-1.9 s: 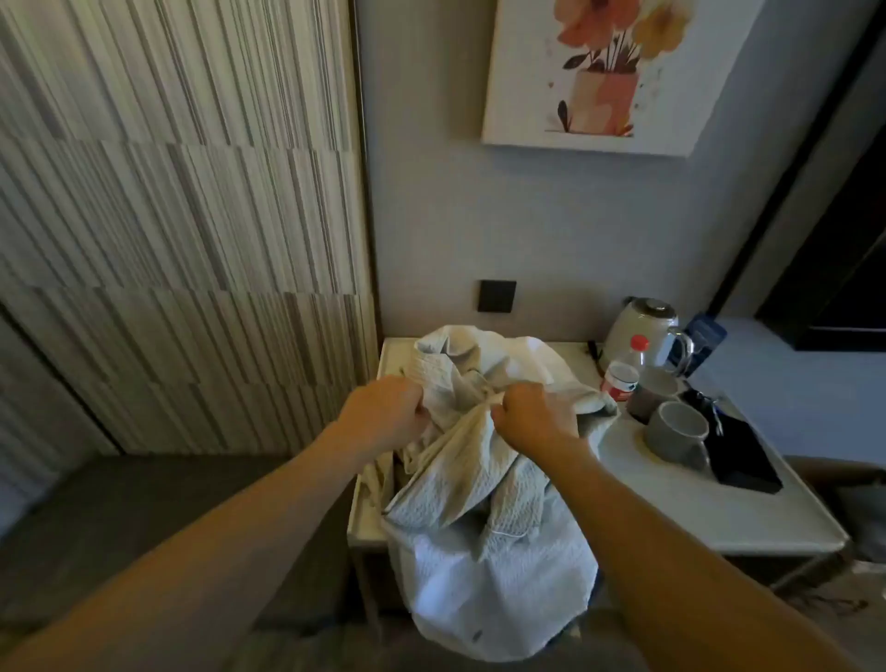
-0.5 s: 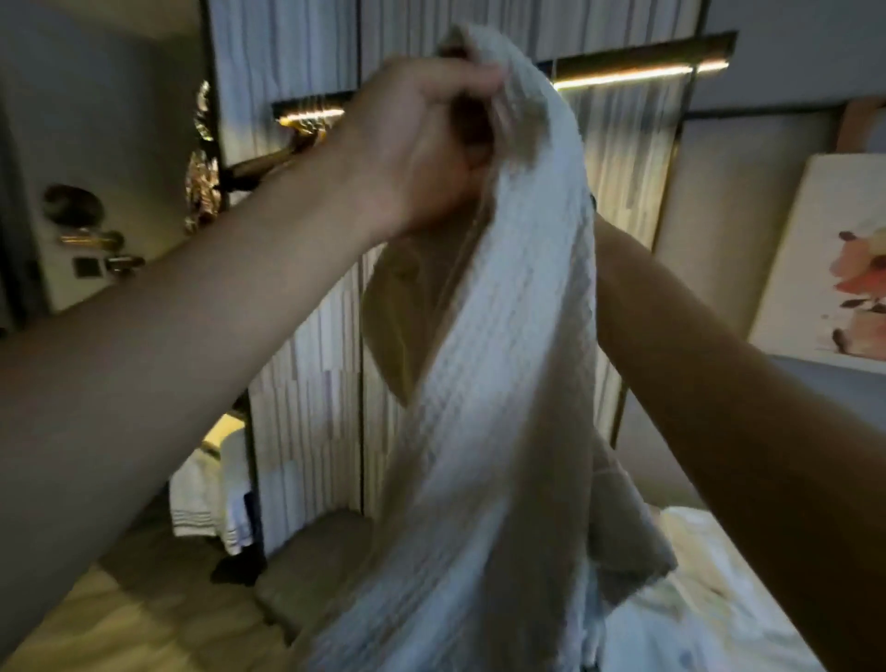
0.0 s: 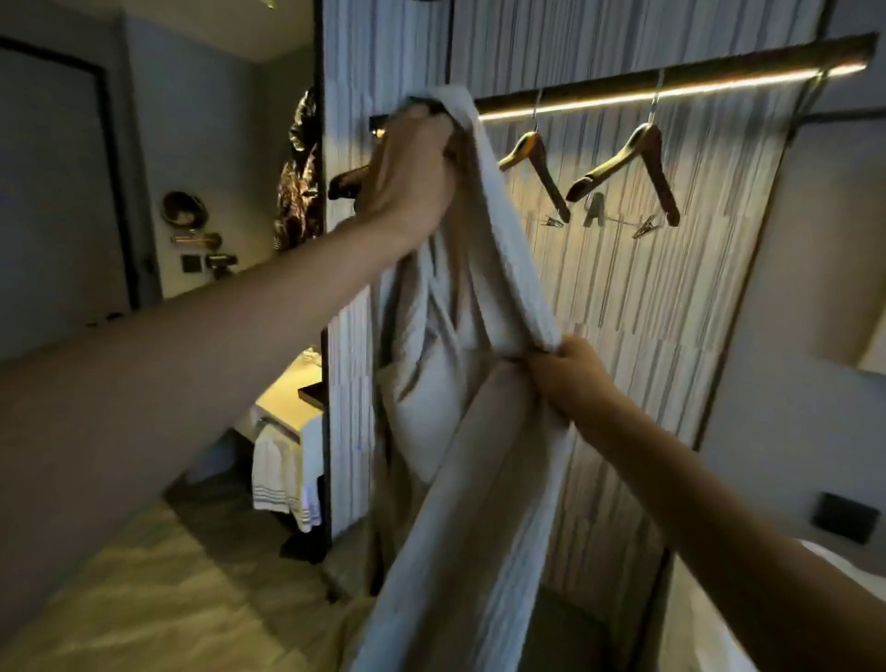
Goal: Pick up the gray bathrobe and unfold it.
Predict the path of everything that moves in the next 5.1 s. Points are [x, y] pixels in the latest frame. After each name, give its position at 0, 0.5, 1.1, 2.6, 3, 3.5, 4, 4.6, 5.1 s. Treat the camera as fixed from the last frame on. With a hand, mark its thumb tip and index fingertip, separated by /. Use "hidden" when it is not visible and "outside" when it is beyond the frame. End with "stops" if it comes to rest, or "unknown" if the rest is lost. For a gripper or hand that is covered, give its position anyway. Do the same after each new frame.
gray bathrobe: [464, 430] [454, 450] [490, 433] [513, 424] [488, 414] [493, 394] [487, 418] [499, 409] [478, 383]
left hand: [452, 156]/[457, 135] [336, 215]/[292, 208] [370, 317]/[369, 318] [423, 325]/[414, 316] [486, 285]/[487, 274] [414, 272]/[414, 277] [443, 328]/[430, 332] [420, 278]/[413, 278] [470, 265]/[465, 275]
right hand: [526, 353]/[522, 358] [550, 311]/[566, 265] [590, 335]/[591, 332] [621, 342]/[646, 340] [518, 303]/[516, 307] [569, 298]/[572, 295] [591, 340]/[582, 343] [631, 326]/[629, 325] [594, 288]/[586, 289]

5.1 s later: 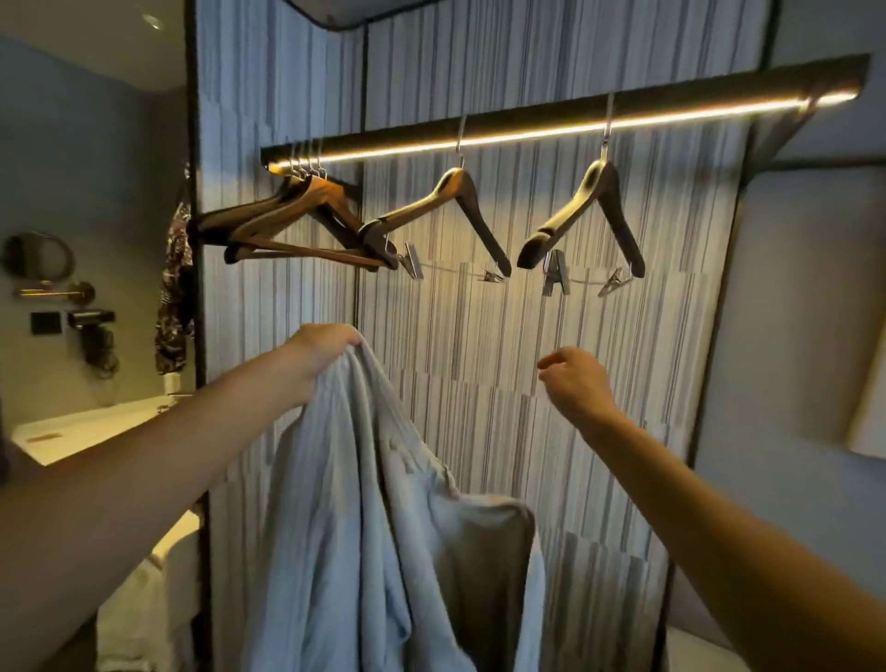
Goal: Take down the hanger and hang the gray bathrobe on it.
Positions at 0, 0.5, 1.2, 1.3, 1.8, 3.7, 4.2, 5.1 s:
gray bathrobe: [381, 540] [382, 394] [336, 611] [338, 671] outside outside outside outside
dark wooden hanger with clips: [595, 194] [589, 201] [587, 349] [591, 431] [539, 578] [449, 532] [401, 490] [652, 443]
left hand: [366, 344]/[362, 358] [410, 300]/[407, 315] [370, 381]/[356, 394] [367, 412]/[357, 414] [479, 507]/[468, 499] [379, 563]/[421, 466] [468, 570]/[450, 498] [696, 561]/[704, 576]
right hand: [550, 370]/[538, 369] [524, 222]/[534, 232] [602, 474]/[587, 467] outside/[650, 660] outside [655, 478]/[678, 506] [734, 634]/[673, 609] [806, 591]/[773, 584]

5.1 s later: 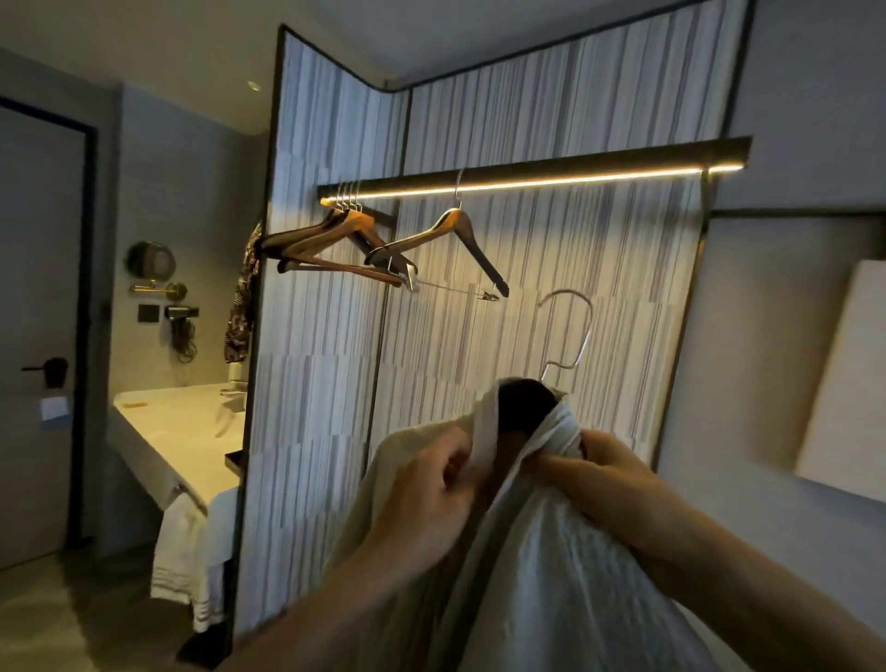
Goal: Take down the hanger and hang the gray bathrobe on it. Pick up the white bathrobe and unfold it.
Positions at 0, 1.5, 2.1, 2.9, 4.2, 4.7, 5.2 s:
gray bathrobe: [533, 561] [577, 324] [565, 349] [504, 424] [515, 520] stops
dark wooden hanger with clips: [526, 409] [614, 207] [604, 208] [575, 217] hidden [575, 216] [575, 216]
left hand: [489, 453]/[491, 462] [559, 238]/[564, 257] [542, 232]/[555, 259] [570, 221]/[577, 235] outside [650, 609]/[584, 497] [117, 305]/[212, 343]
right hand: [526, 462]/[516, 461] [536, 231]/[549, 233] [535, 240]/[543, 248] [588, 240]/[589, 261] outside unknown

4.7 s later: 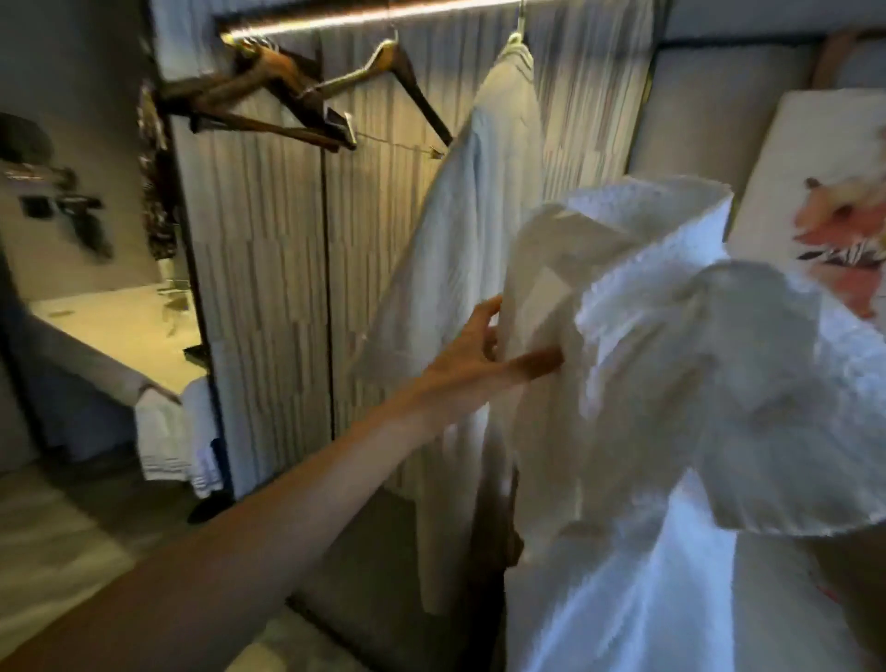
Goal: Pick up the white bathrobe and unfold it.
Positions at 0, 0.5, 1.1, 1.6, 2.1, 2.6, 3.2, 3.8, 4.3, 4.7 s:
white bathrobe: [664, 416] [169, 590] outside outside outside outside [87, 417] [127, 411] [172, 286] [203, 187]
left hand: [570, 355]/[521, 301] outside/[130, 78] outside outside outside outside [98, 102]/[115, 93] outside [114, 140]/[87, 147] [224, 126]/[203, 127]

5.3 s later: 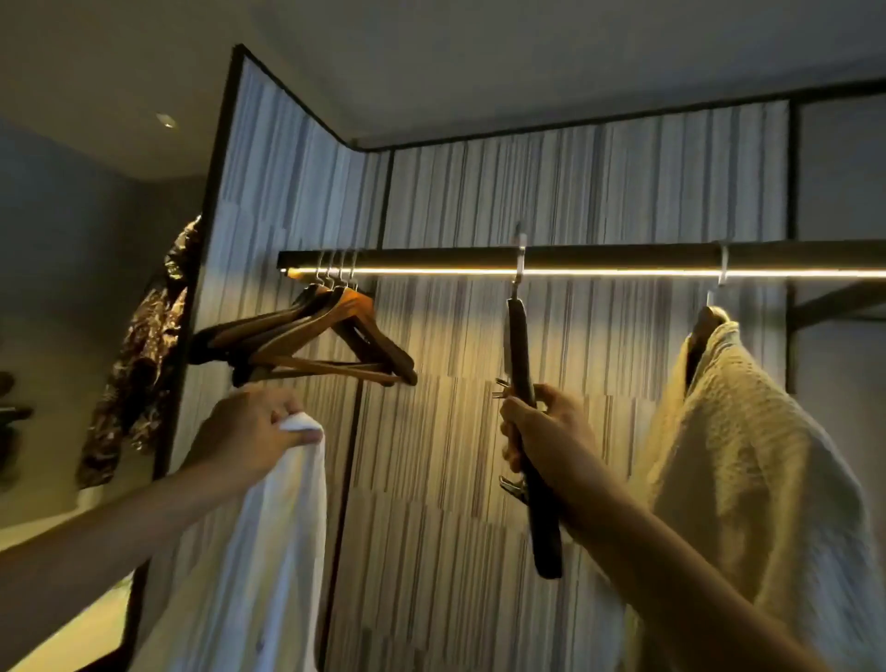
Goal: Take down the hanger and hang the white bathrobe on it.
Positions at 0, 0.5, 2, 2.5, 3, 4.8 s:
white bathrobe: [263, 561] outside hidden hidden hidden [554, 438]
dark wooden hanger with clips: [523, 374] hidden hidden hidden hidden [560, 261]
left hand: [320, 433]/[300, 429] [327, 585]/[286, 587] unknown

